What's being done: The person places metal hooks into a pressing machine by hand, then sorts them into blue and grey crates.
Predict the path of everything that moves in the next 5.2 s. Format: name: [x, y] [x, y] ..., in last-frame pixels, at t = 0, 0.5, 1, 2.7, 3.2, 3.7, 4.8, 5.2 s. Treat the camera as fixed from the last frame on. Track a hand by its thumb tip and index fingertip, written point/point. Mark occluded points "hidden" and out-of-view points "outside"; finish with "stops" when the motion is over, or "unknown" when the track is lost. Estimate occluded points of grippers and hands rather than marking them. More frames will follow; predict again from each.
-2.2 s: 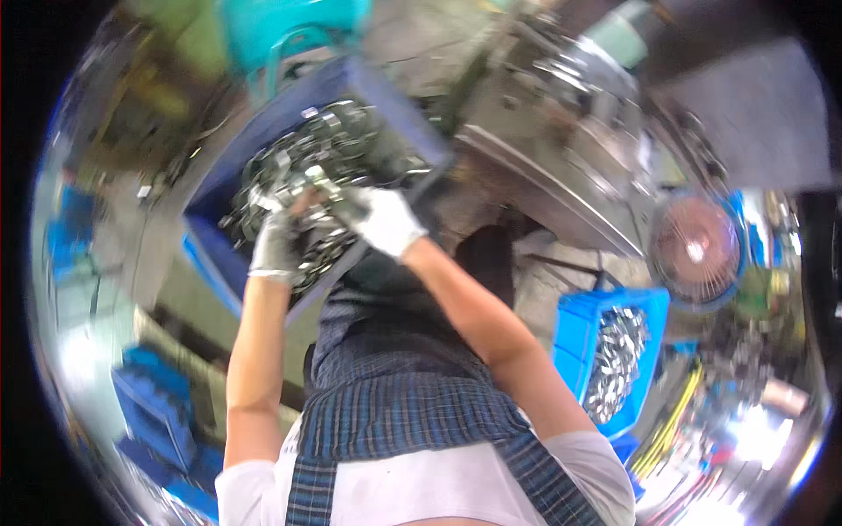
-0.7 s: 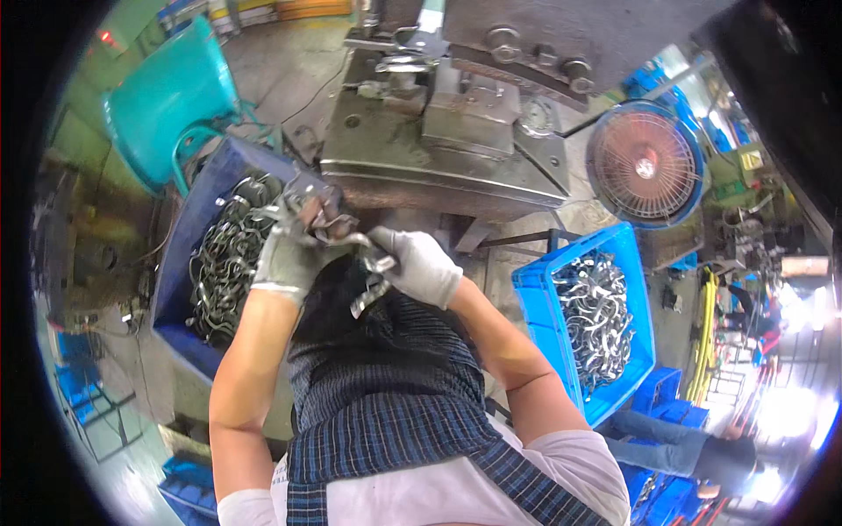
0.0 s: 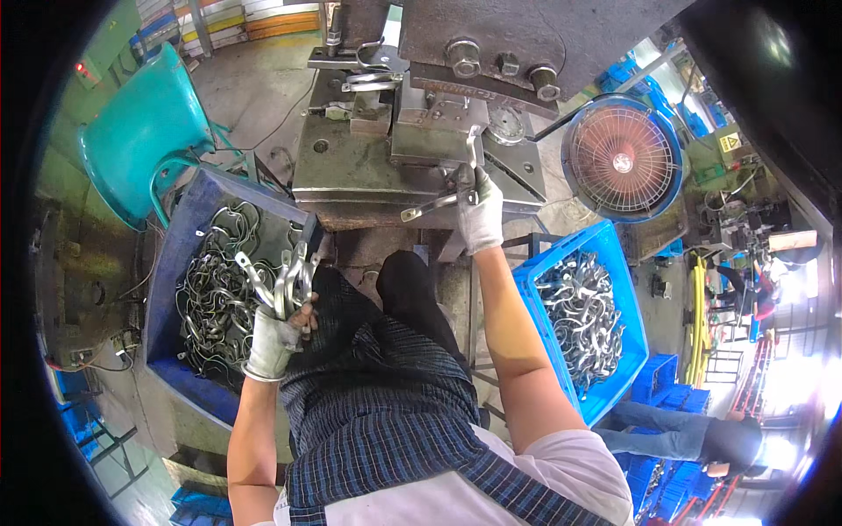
bunch of curved metal hooks: [283, 279] [304, 268] [324, 279] [319, 311] [362, 296] [347, 301] [311, 311] [313, 306]
small bunch of metal hooks: [454, 188] [438, 250] [389, 307] [605, 254] hidden hidden hidden hidden
left hand: [313, 304]/[314, 295] [329, 300]/[329, 267] [339, 302]/[336, 295] [311, 308]/[319, 303] [362, 309]/[382, 289] [350, 294]/[370, 294] [325, 328]/[322, 318] [298, 301]/[303, 306]
right hand: [456, 184]/[460, 164] [440, 234]/[436, 220] [388, 291]/[383, 272] [594, 248]/[595, 254] [415, 308]/[409, 293] [385, 319]/[383, 312] [465, 175]/[462, 178] [468, 173]/[467, 176]

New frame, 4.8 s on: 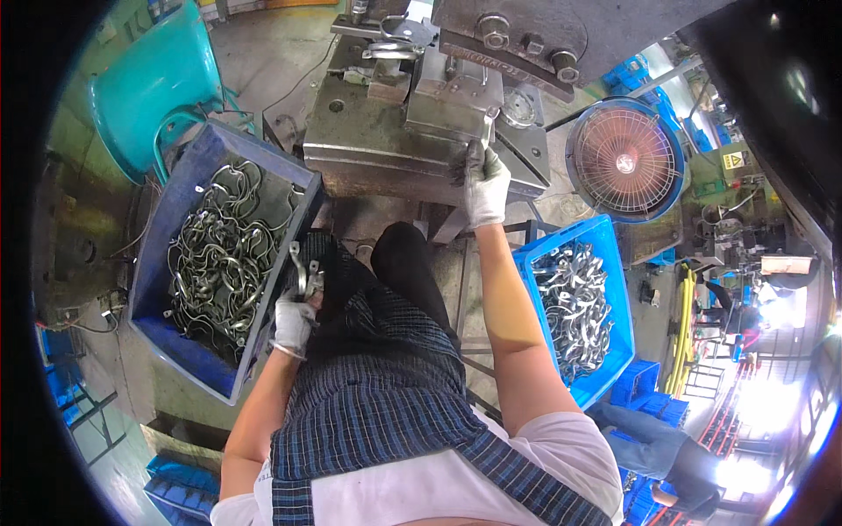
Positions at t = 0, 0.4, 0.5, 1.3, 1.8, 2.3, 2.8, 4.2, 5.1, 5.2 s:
bunch of curved metal hooks: [305, 274] [310, 264] [318, 252] [317, 226] [318, 225] [333, 195] [319, 241] hidden hidden hidden
small bunch of metal hooks: [487, 134] [491, 136] [481, 149] [476, 155] [472, 153] [454, 193] [489, 163] [431, 218] [465, 163] [466, 165]
left hand: [318, 291]/[315, 282] [296, 257]/[300, 263] [302, 243]/[309, 249] [317, 248]/[317, 243] [322, 229]/[331, 230] [332, 211]/[341, 215] [321, 254]/[327, 258] [266, 260]/[260, 245] [222, 277]/[218, 266] [218, 274]/[215, 263]
right hand: [475, 150]/[471, 153] [478, 149]/[476, 152] [471, 159]/[473, 160] [476, 156]/[477, 144] [475, 161]/[476, 149] [460, 199]/[454, 187] [498, 162]/[487, 159] [437, 201]/[430, 204] [470, 156]/[468, 148] [470, 157]/[471, 148]

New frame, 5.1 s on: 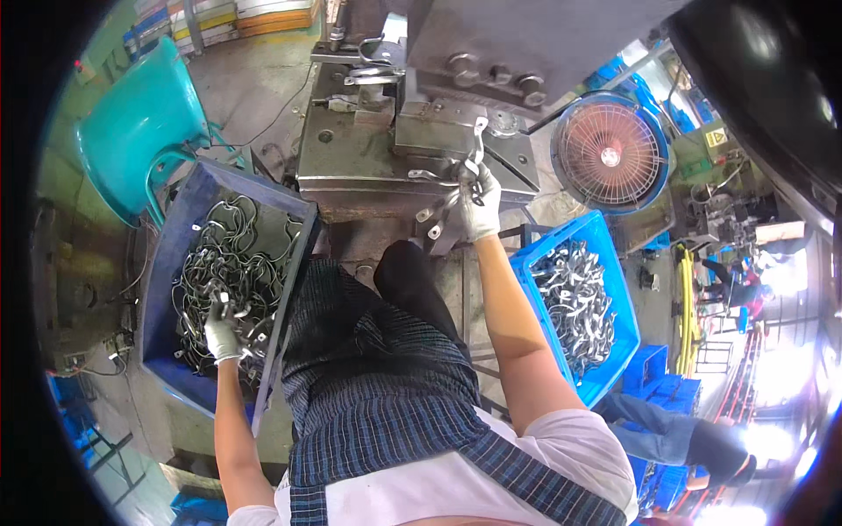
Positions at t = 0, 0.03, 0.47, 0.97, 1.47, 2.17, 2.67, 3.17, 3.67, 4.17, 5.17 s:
small bunch of metal hooks: [458, 178] [459, 179] [552, 225] hidden hidden hidden hidden hidden hidden hidden hidden
bunch of curved metal hooks: [224, 300] [220, 296] [217, 295] [240, 304] [223, 291] [227, 311] [247, 269] [277, 267] [253, 291] [248, 313] [299, 248]
small bunch of metal hooks: hidden hidden hidden hidden hidden [459, 161] [472, 134] [385, 226] [307, 302] [452, 193] [377, 283]
left hand: [230, 308]/[225, 297] [225, 305]/[221, 295] [235, 283]/[245, 272] [242, 280]/[235, 273] [212, 303]/[217, 292] [220, 309]/[220, 300] [234, 274]/[241, 272] [266, 258]/[271, 254] [243, 269]/[254, 270] [253, 297]/[254, 296] [316, 267]/[318, 241]
right hand: [462, 170]/[460, 163] [463, 171]/[462, 162] [563, 224]/[567, 220] [558, 262]/[564, 248] [238, 322]/[237, 313] [452, 179]/[439, 189] [461, 148]/[456, 152] [392, 202]/[382, 189] [286, 265]/[272, 252] [458, 188]/[447, 190] [382, 250]/[368, 238]

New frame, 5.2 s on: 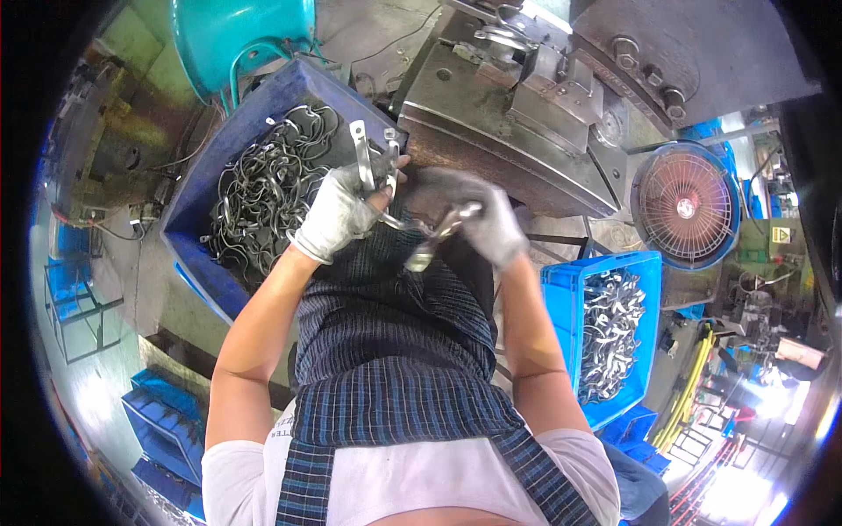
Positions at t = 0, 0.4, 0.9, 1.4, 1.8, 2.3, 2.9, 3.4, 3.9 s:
bunch of curved metal hooks: [376, 171] [363, 178] [345, 222] [371, 192] [437, 211] [351, 209] [378, 180] hidden hidden
small bunch of metal hooks: [441, 234] [442, 200] [554, 155] [551, 154] [449, 212] [555, 162] [540, 178] [487, 211] [562, 164]
left hand: [388, 195]/[398, 171] [370, 206]/[365, 191] [350, 208]/[351, 216] [371, 176]/[378, 180] [454, 199]/[455, 198] [336, 173]/[348, 173] [360, 189]/[370, 191] [353, 164]/[367, 169] [267, 206]/[278, 206]
right hand: [458, 204]/[447, 187] [450, 204]/[446, 182] [568, 156]/[564, 149] [556, 159]/[563, 146] [455, 203]/[456, 177] [570, 154]/[566, 148] [550, 167]/[550, 149] [510, 201]/[512, 177] [576, 155]/[582, 146]

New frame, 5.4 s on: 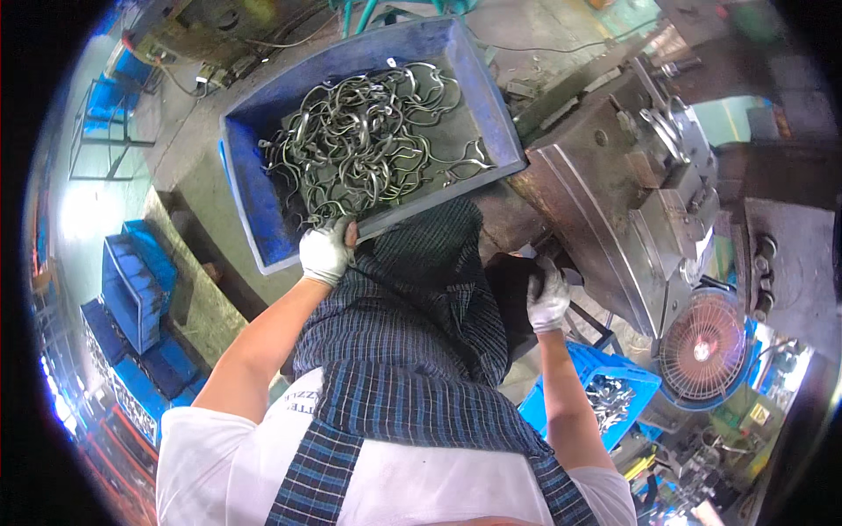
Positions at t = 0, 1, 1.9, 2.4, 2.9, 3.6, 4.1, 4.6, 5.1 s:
bunch of curved metal hooks: hidden hidden [392, 153] [327, 161] [329, 157] [326, 167] [420, 222] [440, 234] [385, 204]
small bunch of metal hooks: hidden hidden hidden hidden hidden [675, 258] [669, 266] [522, 284] [653, 261]
left hand: [351, 225]/[346, 221] [380, 177]/[405, 169] [369, 147]/[372, 138] [322, 166]/[324, 151] [327, 156]/[326, 141] [321, 169]/[339, 154] [415, 225]/[430, 215] [438, 241]/[451, 229] [380, 186]/[385, 191]
right hand: [530, 274]/[547, 257] [554, 273]/[574, 256] [522, 251]/[546, 228] [373, 194]/[367, 184] [373, 162]/[367, 156] [659, 262]/[650, 258] [658, 271]/[656, 268] [533, 273]/[500, 252] [651, 270]/[652, 261]

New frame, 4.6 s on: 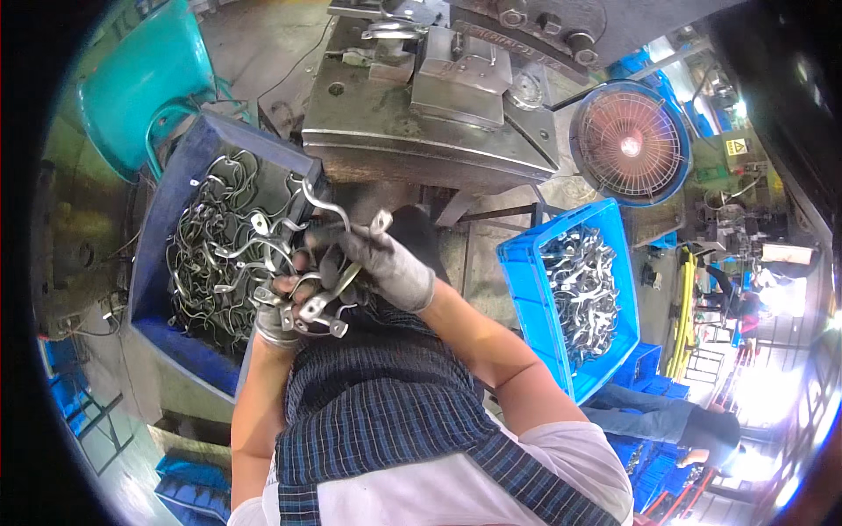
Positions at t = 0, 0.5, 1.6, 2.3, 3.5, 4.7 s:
bunch of curved metal hooks: [292, 270] [256, 283] [242, 258] [234, 284] [222, 266] [237, 249]
small bunch of metal hooks: [358, 250] [486, 126] [273, 204] [489, 136] hidden hidden
left hand: [293, 276]/[298, 259] [242, 275]/[249, 274] [254, 281]/[252, 271] [209, 266]/[220, 265] [211, 255]/[222, 242] [239, 258]/[244, 253]
right hand: [351, 235]/[325, 243] [491, 133]/[486, 126] [268, 247]/[254, 234] [492, 143]/[491, 129] [608, 278]/[622, 270] [536, 145]/[515, 158]

